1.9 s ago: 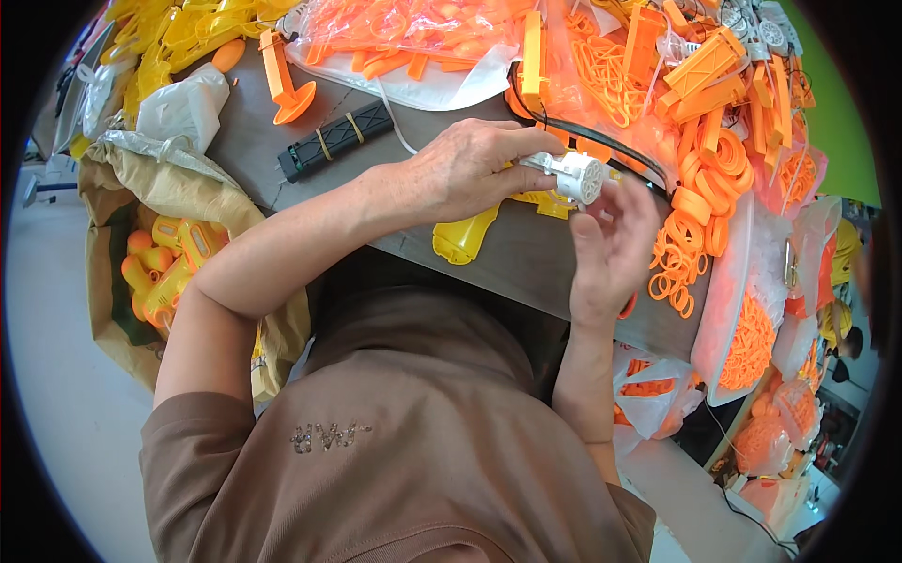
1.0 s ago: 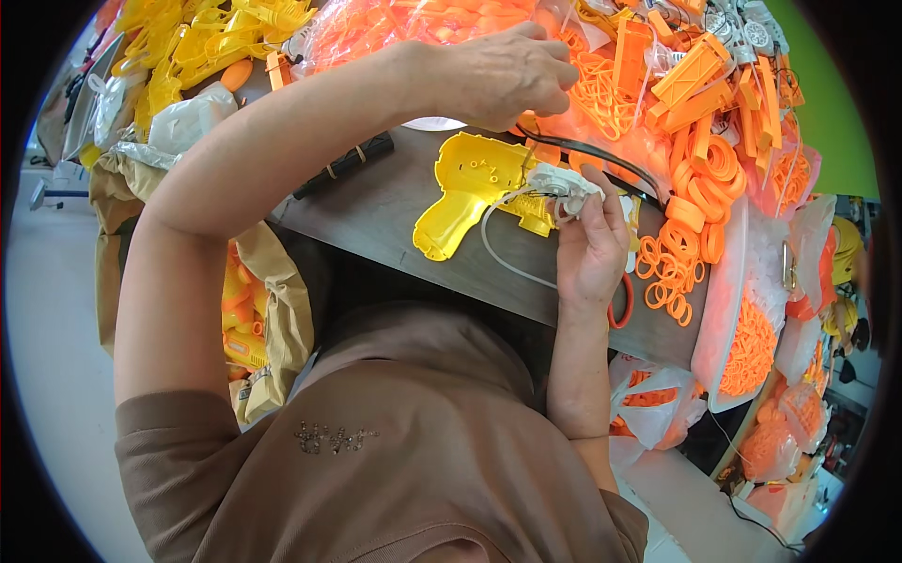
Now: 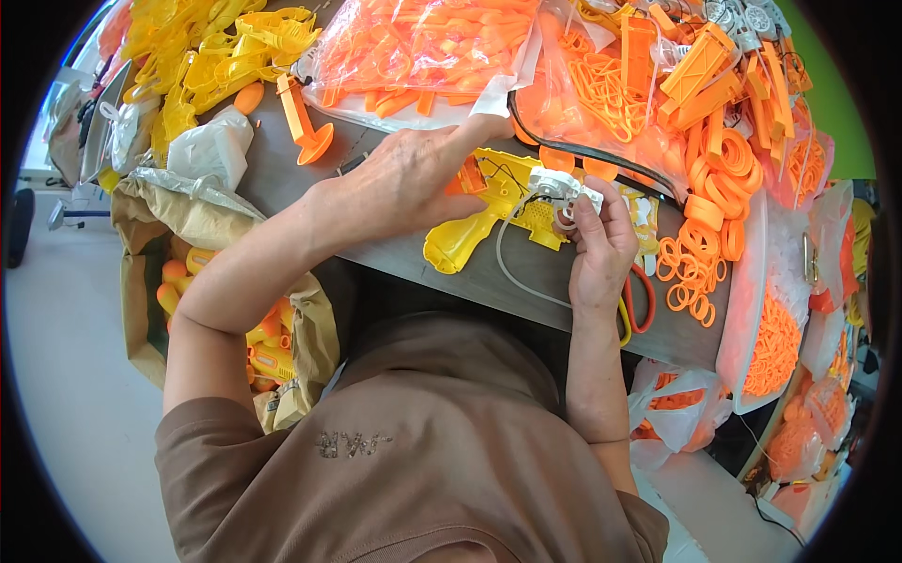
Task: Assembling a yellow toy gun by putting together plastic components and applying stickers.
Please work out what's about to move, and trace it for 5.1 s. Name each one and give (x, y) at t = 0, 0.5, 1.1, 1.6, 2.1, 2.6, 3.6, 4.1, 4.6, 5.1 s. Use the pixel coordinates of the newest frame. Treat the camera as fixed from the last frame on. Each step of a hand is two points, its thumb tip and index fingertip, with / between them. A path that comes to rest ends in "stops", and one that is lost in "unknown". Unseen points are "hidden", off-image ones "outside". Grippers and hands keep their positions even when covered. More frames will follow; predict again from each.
white motor mechanism with tube: (564, 191) (557, 191) (556, 190) (555, 191) (554, 190) (534, 186) (523, 183) (522, 200) (510, 187) (493, 192)
orange battery compartment: (467, 177) (465, 186) (453, 213) (468, 222) (470, 232) (415, 266) (415, 266) (415, 266) (415, 266) (421, 242)
yellow toy gun base shell: (493, 197) (493, 197) (493, 197) (493, 197) (493, 197) (493, 197) (493, 197) (493, 197) (493, 197) (484, 226)
left hand: (480, 201)/(498, 135) (487, 200)/(486, 176) (496, 185)/(488, 162) (500, 185)/(494, 161) (482, 198)/(493, 176) (519, 206)/(504, 186) (492, 209)/(496, 199) (491, 205)/(511, 181) (469, 198)/(501, 159) (464, 203)/(493, 163)
right hand: (583, 197)/(585, 177) (577, 196)/(577, 174) (577, 198)/(577, 176) (577, 199)/(575, 177) (582, 200)/(574, 187) (537, 193)/(536, 178) (521, 176)/(535, 165) (505, 186)/(523, 168) (525, 209)/(545, 157) (516, 251)/(535, 166)

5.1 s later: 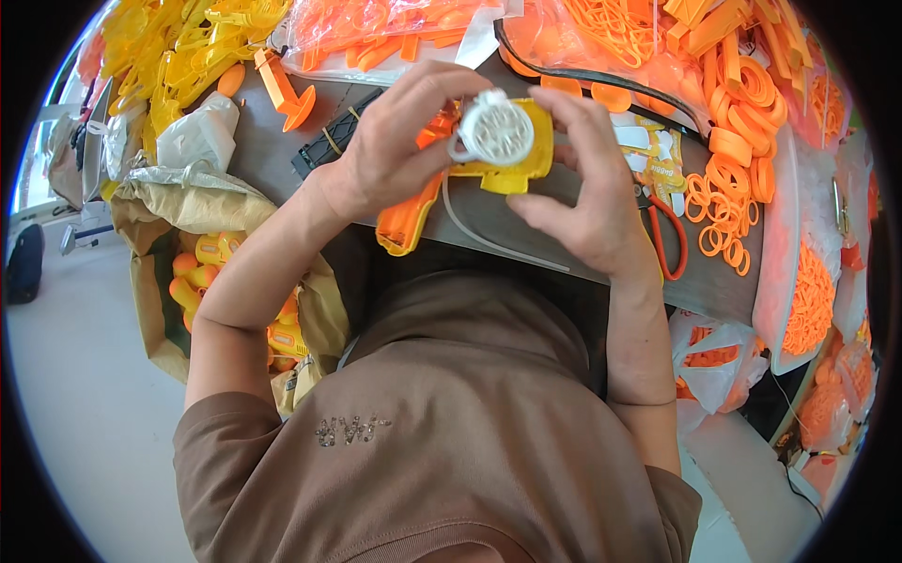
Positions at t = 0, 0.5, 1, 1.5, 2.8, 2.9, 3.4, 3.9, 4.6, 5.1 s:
white motor mechanism with tube: (493, 129) (483, 96) (500, 76) (499, 84) (514, 89) stops
orange battery compartment: (416, 190) (420, 186) (428, 185) (426, 190) (452, 163) (445, 152) (446, 130) stops
yellow toy gun base shell: (486, 166) (480, 141) (470, 139) (474, 142) (477, 121) (475, 117) (466, 113) stops
red and yellow handled scissors: (655, 218) (655, 218) (655, 218) (655, 218) (655, 218) (655, 218) (644, 217) (570, 327) (545, 324) (632, 234)
left hand: (463, 144)/(487, 95) (462, 131)/(474, 71) (465, 121)/(477, 60) (468, 126)/(487, 68) (473, 164)/(471, 86) (468, 158)/(462, 79) (498, 294)/(500, 270) (513, 276)/(527, 269) (512, 277)/(529, 264) (190, 143)/(188, 138)
right hand: (528, 193)/(536, 95) (506, 160)/(522, 53) (501, 144)/(533, 39) (487, 157)/(540, 50) (508, 274)/(516, 267) (520, 279)/(532, 271) (662, 250)/(675, 221) (571, 382)/(578, 281) (527, 343)/(538, 301) (646, 252)/(643, 209)

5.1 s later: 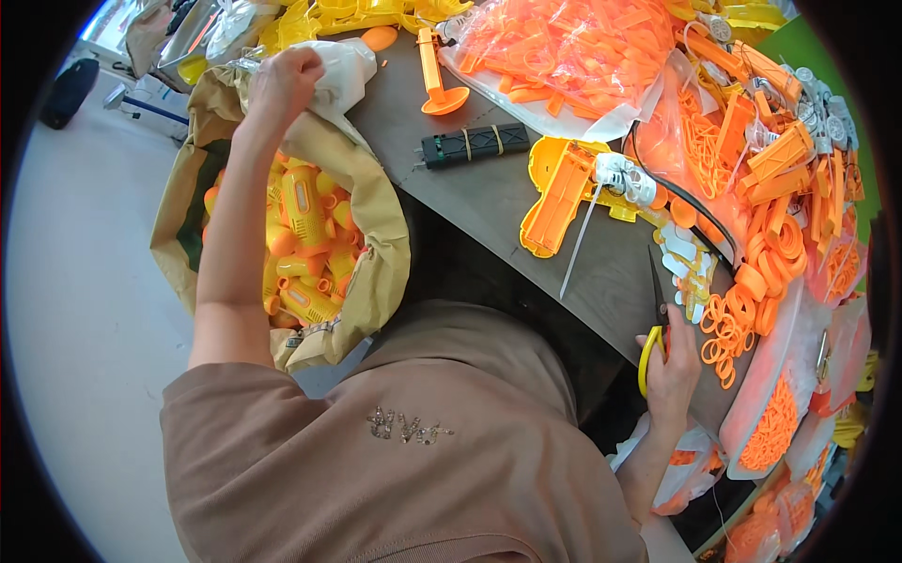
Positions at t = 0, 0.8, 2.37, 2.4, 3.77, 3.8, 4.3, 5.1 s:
red and yellow handled scissors: (658, 324) (669, 289) (681, 293) stops
clear plastic cap: hidden hidden hidden hidden hidden hidden (702, 287) (640, 241)
small white plastic bag: (335, 73) (345, 43) (345, 56) stops
left hand: (319, 68)/(317, 63) (350, 28)/(341, 13) (548, 277)/(580, 273) (548, 274)/(580, 270) (589, 258)/(594, 246) (590, 257)/(595, 246) (605, 250)/(613, 238) (606, 234)/(607, 228)
right hand: (659, 343)/(670, 308) (672, 309)/(683, 278) (545, 301)/(563, 289) (544, 302)/(563, 289) (817, 313)/(823, 317) (817, 313)/(822, 318) (720, 299)/(708, 277) (656, 256)/(647, 213)

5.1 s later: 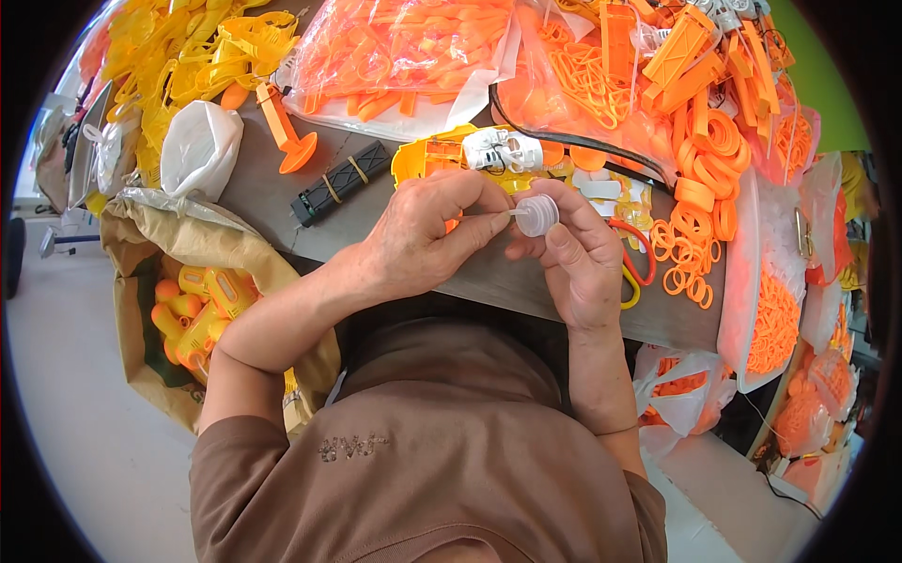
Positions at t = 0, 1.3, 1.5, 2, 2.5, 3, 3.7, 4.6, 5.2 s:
white motor mechanism with tube: (502, 151) (502, 151) (502, 151) (502, 151) (502, 151) (521, 151) (517, 162) stops
orange battery compartment: (444, 163) (444, 163) (444, 163) (444, 163) (444, 163) (433, 234) (420, 243) (422, 241) (430, 258)
yellow toy gun base shell: (454, 159) (454, 159) (454, 159) (454, 159) (454, 159) (474, 188) (464, 202) (464, 197) (471, 198)
clear plastic cap: (536, 215) (512, 244) (508, 249) (507, 188) (516, 198) (514, 186) (509, 192) (512, 189) (509, 198)
left hand: (495, 223)/(495, 216) (491, 258)/(518, 220) (493, 272)/(514, 228) (495, 195)/(508, 173) (503, 217)/(527, 179) (501, 189)/(523, 177) (498, 194)/(516, 178) (507, 179)/(514, 162) (486, 208)/(518, 183)
right hand: (556, 227)/(536, 179) (510, 265)/(533, 222) (515, 254)/(520, 236) (574, 256)/(571, 251) (521, 194)/(519, 200) (538, 197)/(532, 176) (529, 222)/(514, 192) (515, 224)/(502, 190) (523, 227)/(505, 197)

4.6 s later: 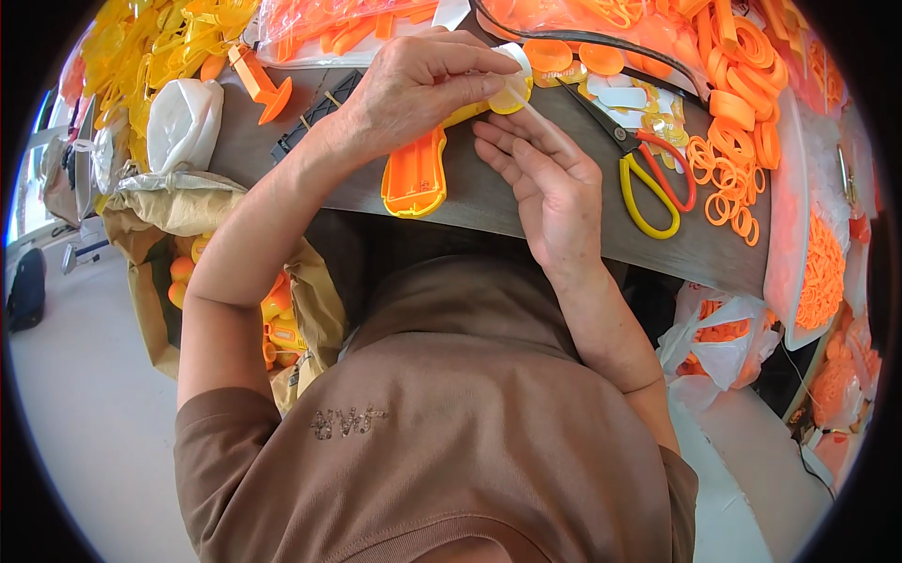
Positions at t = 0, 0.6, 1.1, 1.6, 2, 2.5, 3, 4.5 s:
white motor mechanism with tube: (513, 62) (509, 63) (499, 88) (535, 84) stops
orange battery compartment: (414, 167) (425, 186) (443, 163) (453, 145) (455, 144) (464, 138) (464, 138) (468, 156)
yellow toy gun base shell: (457, 113) (465, 113) (464, 125) (477, 111) (483, 112) stops
clear plastic cap: (507, 93) (506, 105) (525, 124) (552, 125) stops
small orange ring trigger: hidden hidden hidden hidden hidden hidden (491, 234) (505, 147)
left hand: (502, 85)/(511, 68) (485, 122)/(517, 89) (443, 172)/(434, 85) (448, 167)/(443, 77) (448, 165)/(437, 68) (446, 152)/(426, 63) (486, 231)/(472, 223) (467, 185)/(492, 112)
right hand: (522, 138)/(504, 103) (531, 139)/(508, 109) (518, 133)/(553, 90) (685, 202)/(701, 182) (810, 260)/(816, 251) (833, 258)/(836, 258) (490, 238)/(499, 194) (516, 172)/(522, 161)

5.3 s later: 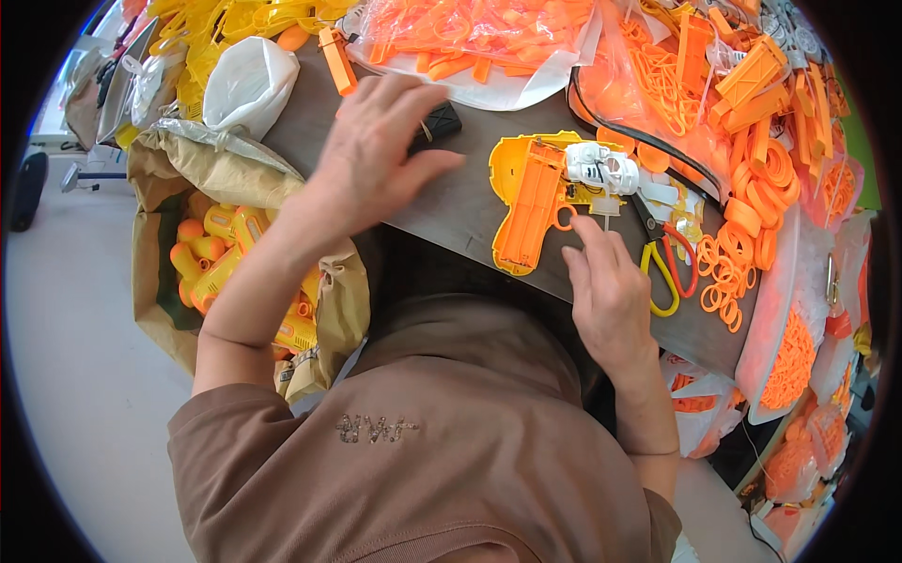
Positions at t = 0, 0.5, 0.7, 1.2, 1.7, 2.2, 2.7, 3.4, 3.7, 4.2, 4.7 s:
orange battery compartment: (533, 204) (527, 203) (530, 201) (525, 203) (516, 206) (502, 200) (493, 196) (529, 198) (533, 198) (551, 149) (551, 149)
yellow toy gun base shell: (552, 180) (548, 179) (552, 177) (547, 178) (542, 183) (519, 177) (512, 173) (546, 172) (549, 171) (569, 142) (569, 142)
black battery pack with rubber bands: (427, 129) (418, 83) (477, 59) (537, 76) (535, 98) (509, 95) (454, 56) (451, 161) stops
yellow toy gun cover shell: hidden hidden hidden hidden hidden hidden hidden outside outside (517, 209) (551, 222)
left hand: (452, 161)/(448, 97) (425, 124)/(419, 72) (505, 56)/(498, 57) (550, 117)/(545, 73) (540, 152)/(542, 94) (516, 144)/(511, 78) (438, 68)/(443, 41) (404, 114)/(406, 80) outside (409, 239)/(480, 161) (517, 278)/(540, 166)
right hand: (570, 262)/(576, 221) (506, 282)/(519, 230) (511, 278)/(519, 234) (508, 274)/(518, 233) (502, 279)/(514, 236) (505, 270)/(512, 230) (502, 269)/(508, 233) (513, 270)/(529, 231) (531, 262)/(548, 233) (548, 308)/(602, 200) (601, 250)/(562, 238)

